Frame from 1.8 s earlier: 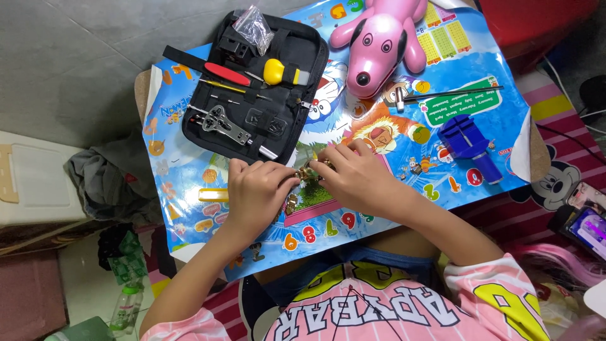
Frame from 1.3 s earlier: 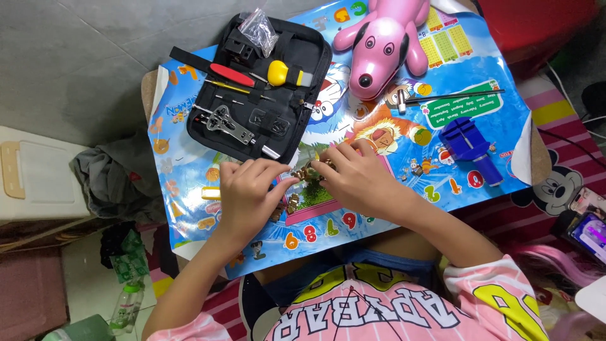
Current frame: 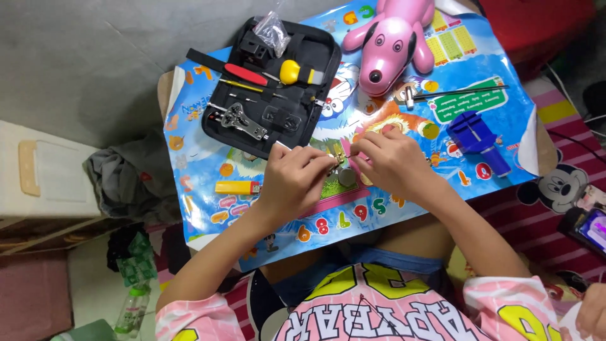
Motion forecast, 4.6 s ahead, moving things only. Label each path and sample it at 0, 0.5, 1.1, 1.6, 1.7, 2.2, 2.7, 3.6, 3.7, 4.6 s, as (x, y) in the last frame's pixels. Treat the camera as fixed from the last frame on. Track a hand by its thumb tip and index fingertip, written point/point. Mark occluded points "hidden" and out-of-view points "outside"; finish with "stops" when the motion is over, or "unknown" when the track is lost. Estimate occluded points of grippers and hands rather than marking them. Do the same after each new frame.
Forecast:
short gold watch band piece: (305, 197) (305, 197) (305, 197) (305, 197) (305, 197) (305, 197) (305, 197) (289, 195) (290, 199) hidden
left hand: (328, 165)/(334, 163) (327, 162)/(335, 162) (336, 173)/(340, 170) (326, 165)/(325, 159) (325, 165)/(324, 159) (324, 166)/(323, 161) (306, 179)/(306, 175) (300, 211)/(302, 208) (300, 214)/(301, 211) (310, 186)/(312, 184)
right hand: (351, 158)/(348, 152) (356, 145)/(348, 142) (358, 142)/(353, 134) (355, 157)/(346, 148) (353, 158)/(345, 148) (349, 162)/(343, 149) (369, 165)/(366, 153) (314, 200)/(297, 196) (317, 200)/(299, 195) (367, 149)/(349, 151)

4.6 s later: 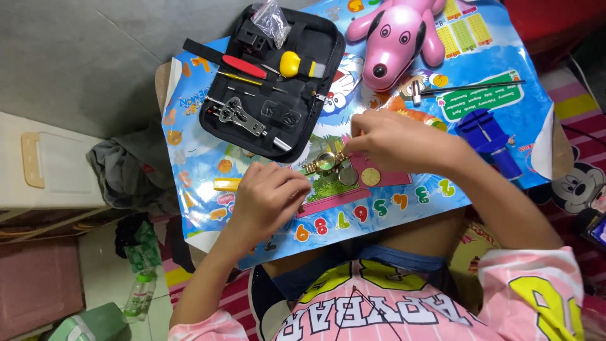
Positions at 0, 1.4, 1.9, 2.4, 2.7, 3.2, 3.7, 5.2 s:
left hand: (308, 189)/(310, 187) (317, 166)/(317, 164) (318, 166)/(319, 165) (321, 168)/(321, 167) (297, 174)/(297, 167) (272, 209)/(275, 201) (293, 204)/(281, 202) (299, 176)/(297, 170)
right hand: (369, 150)/(351, 151) (358, 155)/(349, 144) (358, 159)/(347, 147) (355, 159)/(349, 147) (362, 149)/(356, 136) (366, 192)/(363, 173) (406, 205)/(413, 188) (408, 182)/(415, 166)

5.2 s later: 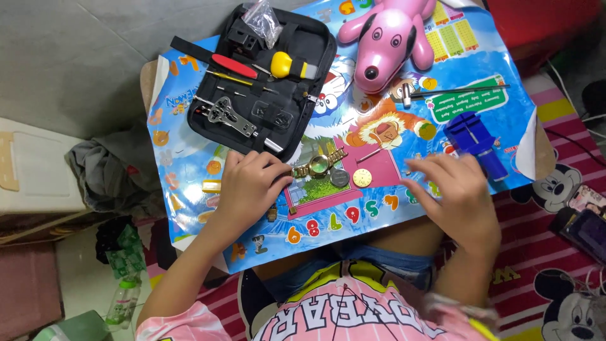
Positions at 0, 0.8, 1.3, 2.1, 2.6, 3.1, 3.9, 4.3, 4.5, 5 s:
gold metal wristwatch: (319, 166) (307, 170) (307, 169) (309, 169) (308, 171) (310, 171) (305, 172) (318, 167) stops
yellow lighter: (213, 187) (213, 187) (213, 187) (213, 187) (213, 187) (213, 187) (213, 187) (213, 187) (222, 188) (247, 194)
left hand: (291, 176)/(289, 169) (299, 180)/(293, 167) (269, 188)/(268, 175) (262, 178)/(270, 170) (268, 180)/(265, 173) (278, 182)/(280, 174) (300, 182)/(294, 180) (312, 178)/(310, 175) (279, 181)/(271, 178) (263, 193)/(254, 188)
right hand: (400, 181)/(407, 165) (318, 174)/(317, 167) (318, 173)/(315, 165) (318, 174)/(315, 166) (320, 174)/(316, 167) (319, 176)/(316, 168) (313, 193)/(304, 178) (330, 171)/(322, 169) (361, 152)/(354, 148) (360, 144)/(353, 140)

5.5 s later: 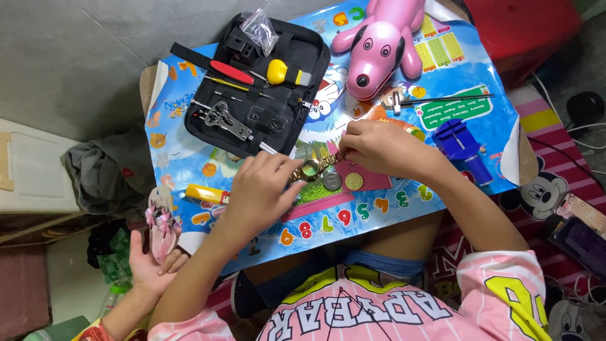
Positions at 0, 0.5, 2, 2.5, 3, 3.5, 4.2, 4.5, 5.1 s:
short gold watch band piece: (266, 214) (266, 214) (266, 214) (266, 214) (266, 214) (266, 214) (266, 214) (266, 214) (264, 231)
left hand: (301, 182)/(302, 163) (311, 174)/(309, 161) (276, 180)/(273, 160) (261, 193)/(254, 184) (274, 181)/(272, 175) (281, 180)/(276, 174) (275, 179)/(275, 169) (268, 191)/(269, 180) (264, 247)/(261, 241)
right hand: (350, 158)/(342, 148) (343, 157)/(338, 148) (345, 150)/(341, 146) (337, 155)/(340, 147) (321, 170)/(320, 160) (315, 175)/(314, 164) (314, 177)/(314, 165) (313, 179)/(316, 166) (275, 229)/(265, 223)

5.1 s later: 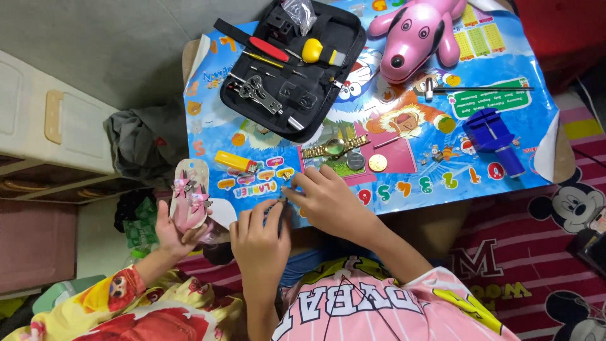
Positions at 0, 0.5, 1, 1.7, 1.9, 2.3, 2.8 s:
short gold watch band piece: (283, 199) (275, 215) (277, 194) (279, 163) (286, 160) (278, 148) (292, 141)
left hand: (282, 212)/(280, 205) (288, 219)/(276, 216) (285, 225)/(276, 230) (282, 169)/(280, 164) (285, 163)/(284, 152) (275, 156)/(278, 147) (285, 150)/(289, 135)
right hand: (295, 196)/(286, 189) (302, 231)/(307, 222) (315, 230)/(316, 234) (401, 123)/(402, 135) (380, 123)/(381, 127) (373, 115)/(372, 117) (373, 121)/(372, 120)

